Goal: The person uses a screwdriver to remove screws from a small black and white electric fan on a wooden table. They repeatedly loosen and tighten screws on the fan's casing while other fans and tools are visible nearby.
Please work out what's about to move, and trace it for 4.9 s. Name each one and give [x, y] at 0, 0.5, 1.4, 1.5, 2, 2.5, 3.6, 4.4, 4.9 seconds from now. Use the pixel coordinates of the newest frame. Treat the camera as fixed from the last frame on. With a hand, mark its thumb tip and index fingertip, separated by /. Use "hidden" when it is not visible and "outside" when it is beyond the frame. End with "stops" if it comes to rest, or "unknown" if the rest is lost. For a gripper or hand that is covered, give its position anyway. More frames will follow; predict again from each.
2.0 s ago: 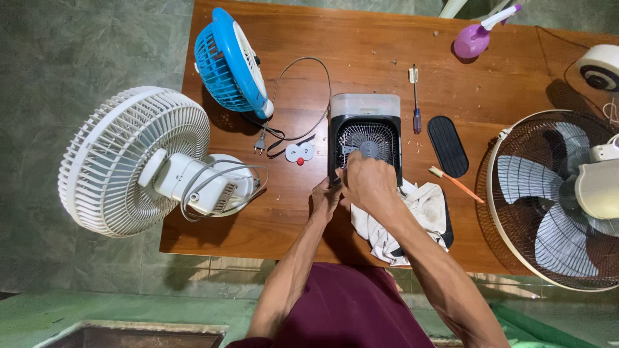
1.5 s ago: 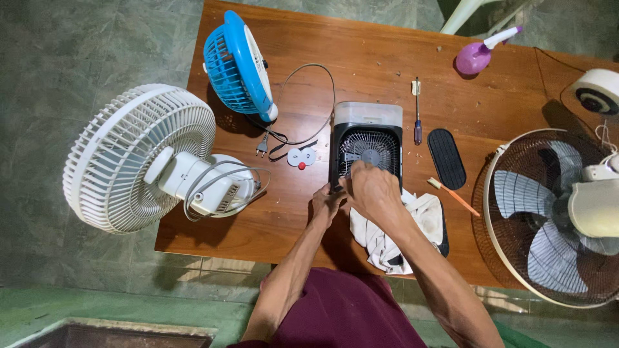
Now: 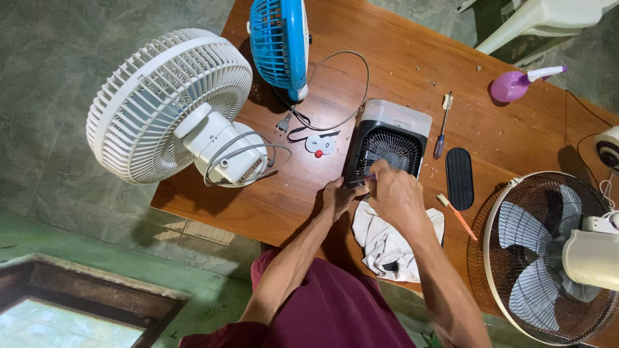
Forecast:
long screwdriver with red and purple handle: [368, 178] [372, 177] [366, 180] [363, 181] [366, 178] [408, 178] [432, 213] [437, 212] [462, 217]
left hand: [360, 190]/[357, 183] [364, 190]/[358, 182] [362, 190]/[356, 183] [361, 192]/[355, 184] [362, 191]/[355, 185] [363, 191]/[355, 188] [419, 179]/[415, 177] [429, 184]/[429, 182] [388, 177]/[388, 179]
right hand: [371, 181]/[378, 173] [372, 183]/[382, 173] [373, 183]/[379, 177] [369, 180]/[382, 177] [368, 179]/[381, 177] [427, 184]/[431, 178] [435, 230]/[426, 225] [446, 233]/[435, 226] [476, 230]/[476, 223]

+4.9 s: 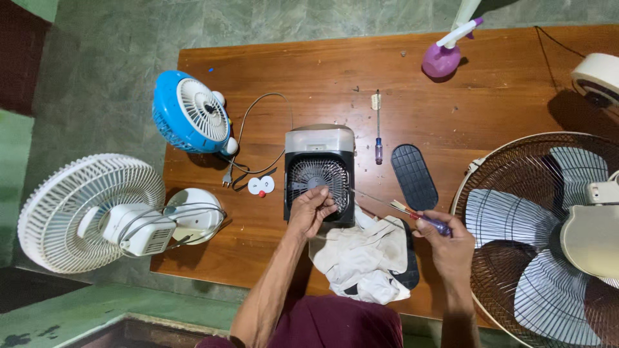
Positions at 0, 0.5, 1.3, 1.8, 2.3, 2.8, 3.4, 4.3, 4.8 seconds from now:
small black and white fan: [319, 175] [319, 175] [319, 175] [319, 175] [331, 171] [354, 169] [351, 167] [346, 177] [317, 193]
long screwdriver with red and purple handle: [404, 211] [361, 215] [328, 208] [322, 204] [317, 175] [307, 141] [295, 135] [413, 179] [395, 189]
left hand: [324, 190]/[327, 191] [293, 202]/[300, 207] [275, 204]/[282, 208] [278, 200]/[284, 205] [284, 177]/[298, 181] [314, 159]/[309, 158] [312, 155]/[309, 154] [309, 163]/[314, 166] [285, 179]/[285, 170]
right hand: [420, 222]/[426, 212] [390, 215]/[399, 206] [354, 203]/[362, 194] [346, 201]/[356, 187] [340, 168]/[351, 153] [324, 132]/[334, 118] [310, 128]/[321, 114] [436, 186]/[424, 185] [422, 202]/[416, 200]

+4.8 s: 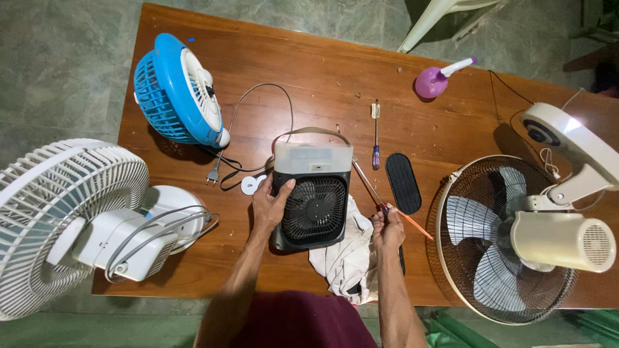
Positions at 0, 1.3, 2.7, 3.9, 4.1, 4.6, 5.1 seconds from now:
small black and white fan: [311, 195] [329, 214] [344, 230] [329, 237] stops
long screwdriver with red and purple handle: [373, 193] [370, 207] hidden [370, 199] stops
left hand: [293, 181]/[283, 170] [339, 237]/[308, 196] [360, 253]/[325, 205] [330, 218]/[323, 202] [330, 219]/[321, 202] [331, 220]/[322, 200] [337, 222]/[324, 203]
right hand: [396, 206]/[390, 204] [378, 200]/[386, 206] [396, 200]/[370, 186] [350, 221]/[345, 204] [346, 222]/[348, 201] [329, 234]/[359, 226] [324, 227]/[352, 240]

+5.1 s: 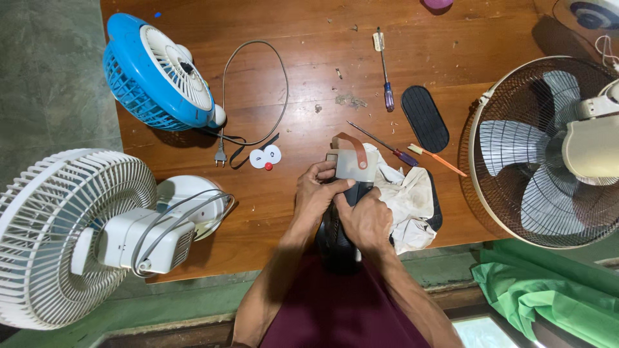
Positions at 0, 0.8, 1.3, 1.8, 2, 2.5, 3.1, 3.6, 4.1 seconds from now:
left hand: [350, 183]/[334, 165] [371, 203]/[327, 174] [376, 197]/[327, 170] [373, 198]/[327, 173] [372, 198]/[326, 173] [373, 200]/[326, 173] [352, 192]/[330, 171] [363, 193]/[332, 167] [356, 194]/[327, 177]
right hand: [337, 192]/[372, 197] [372, 177]/[378, 191] [352, 153]/[354, 154] [352, 149]/[357, 157] [352, 149]/[355, 156] [354, 150]/[357, 157] [355, 151]/[362, 163] [353, 146]/[361, 159] [386, 148]/[381, 142]

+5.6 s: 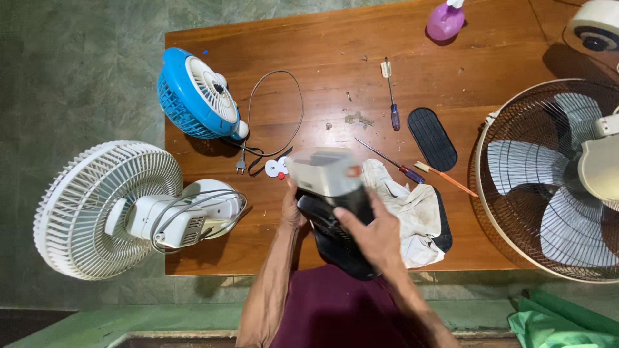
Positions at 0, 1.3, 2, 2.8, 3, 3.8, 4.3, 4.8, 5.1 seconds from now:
small black and white fan: [339, 211] [351, 211] [353, 210] [359, 204] [356, 201] [328, 203] stops
left hand: [289, 178]/[313, 168] [334, 202]/[327, 175] [343, 209]/[320, 178] [343, 187]/[335, 169] [339, 186]/[331, 169] [296, 183]/[302, 181] [299, 183]/[302, 186] [300, 183]/[288, 182] [295, 186]/[287, 183]
right hand: [339, 213]/[367, 189] [401, 173]/[372, 163] [397, 166]/[370, 162] [381, 167]/[360, 164] [382, 160]/[358, 161] [350, 163]/[356, 169] [406, 178]/[410, 170] [405, 179]/[409, 170] [410, 177]/[413, 170]

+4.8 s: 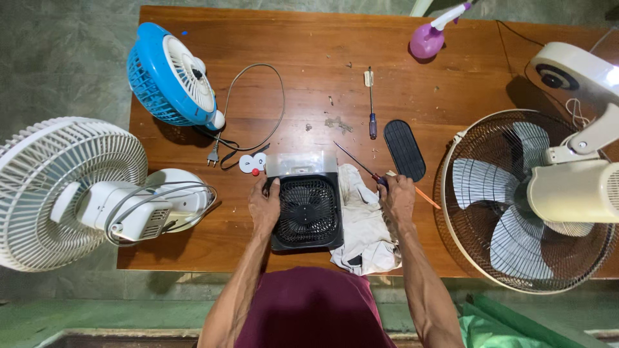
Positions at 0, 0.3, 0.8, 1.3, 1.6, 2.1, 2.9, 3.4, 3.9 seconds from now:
small black and white fan: [305, 203] [302, 202] [297, 204] [303, 194] [298, 194] [293, 193] [295, 195] stops
long screwdriver with red and purple handle: [367, 170] [370, 173] [343, 188] [264, 198] [266, 189] [320, 185] [324, 188] [330, 189] [342, 186]
left hand: [276, 180]/[264, 177] [271, 183]/[263, 179] [254, 188]/[255, 184] [276, 183]/[283, 182] [282, 182]/[281, 177] [300, 184]/[278, 166] [309, 187]/[277, 167] [316, 178]/[285, 169] [318, 180]/[291, 171]
right hand: [380, 185]/[384, 177] [385, 183]/[388, 177] [390, 187]/[389, 179] [340, 178]/[344, 171] [347, 173]/[347, 165] [385, 182]/[389, 172] [386, 190]/[388, 178] [387, 196]/[388, 182] [392, 188]/[390, 182]

